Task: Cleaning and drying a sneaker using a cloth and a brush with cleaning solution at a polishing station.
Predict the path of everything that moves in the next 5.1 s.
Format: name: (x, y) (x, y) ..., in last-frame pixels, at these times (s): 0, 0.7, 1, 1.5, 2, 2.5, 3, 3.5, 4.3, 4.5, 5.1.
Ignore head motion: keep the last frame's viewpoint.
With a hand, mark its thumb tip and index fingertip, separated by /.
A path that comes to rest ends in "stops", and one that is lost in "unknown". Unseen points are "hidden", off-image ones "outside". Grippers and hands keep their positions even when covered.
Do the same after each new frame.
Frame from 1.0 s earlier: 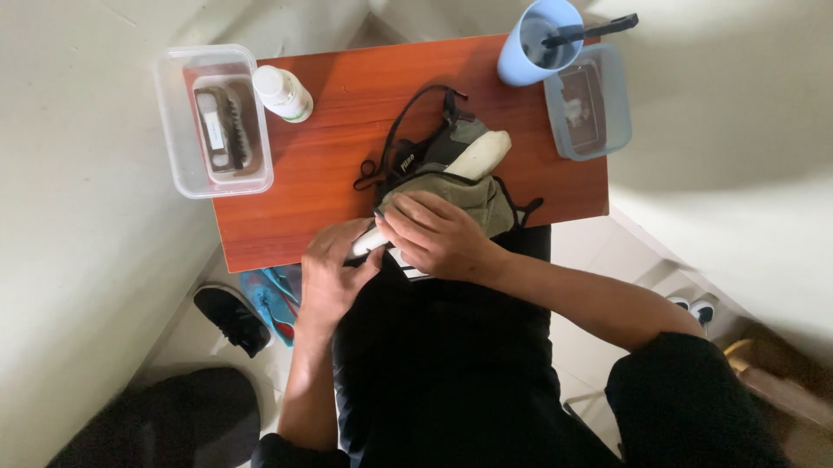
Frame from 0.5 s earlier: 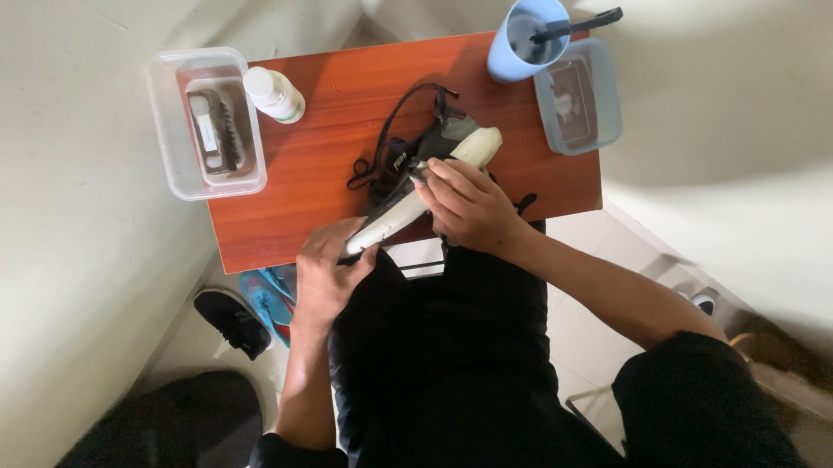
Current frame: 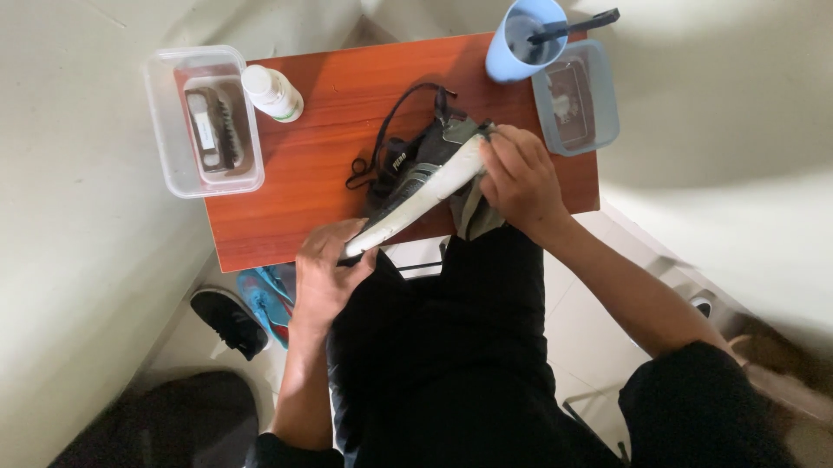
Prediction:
black sneaker with white sole: (420, 183) (426, 190) (425, 192) (427, 190) (423, 183) (430, 190) stops
olive green cloth: (474, 208) (488, 198) (501, 163) (480, 194) (492, 199) (516, 190) stops
left hand: (379, 246)/(363, 224) (390, 257)/(380, 240) (390, 256)/(378, 240) (390, 255)/(377, 239) (385, 245)/(368, 225) (391, 255)/(384, 241) (391, 259)/(389, 248) (393, 259)/(390, 250) (391, 259)/(388, 250) stops
right hand: (491, 165)/(480, 140) (519, 174)/(508, 154) (480, 188)/(463, 177) (455, 230)/(439, 225) (527, 176)/(517, 157) (459, 219)/(470, 174) (463, 231)/(470, 183) (435, 258)/(442, 213) (464, 230)/(479, 185) (449, 245)/(462, 200) (416, 292)/(420, 243)

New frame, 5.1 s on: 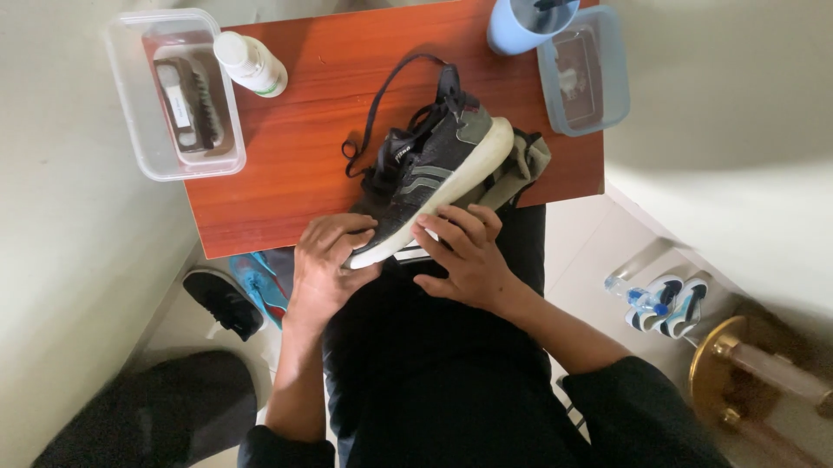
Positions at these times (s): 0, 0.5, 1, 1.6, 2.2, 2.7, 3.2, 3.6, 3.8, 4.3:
black sneaker with white sole: (428, 177) (424, 175) (427, 175) (422, 173) (427, 156) (387, 180) stops
black long-handled brush: (552, 4) (552, 4) (552, 4) (552, 4) (552, 4) (655, 2) (641, 15) outside (624, 14) (609, 27)
left hand: (378, 246)/(375, 235) (378, 243)/(373, 233) (376, 245)/(371, 235) (377, 240)/(367, 228) (407, 218)/(383, 173) (538, 108)/(542, 57) (528, 108)/(535, 66) (528, 109)/(531, 75) (528, 110)/(529, 76) (527, 111)/(526, 81)
right hand: (409, 283)/(414, 231) (419, 245)/(434, 189) (385, 285)/(377, 251) (446, 206)/(458, 162) (564, 79)/(555, 48) (617, 24)/(607, 30) (619, 86)/(616, 74) (616, 75)/(627, 43) (606, 78)/(615, 47) (605, 96)/(609, 56)

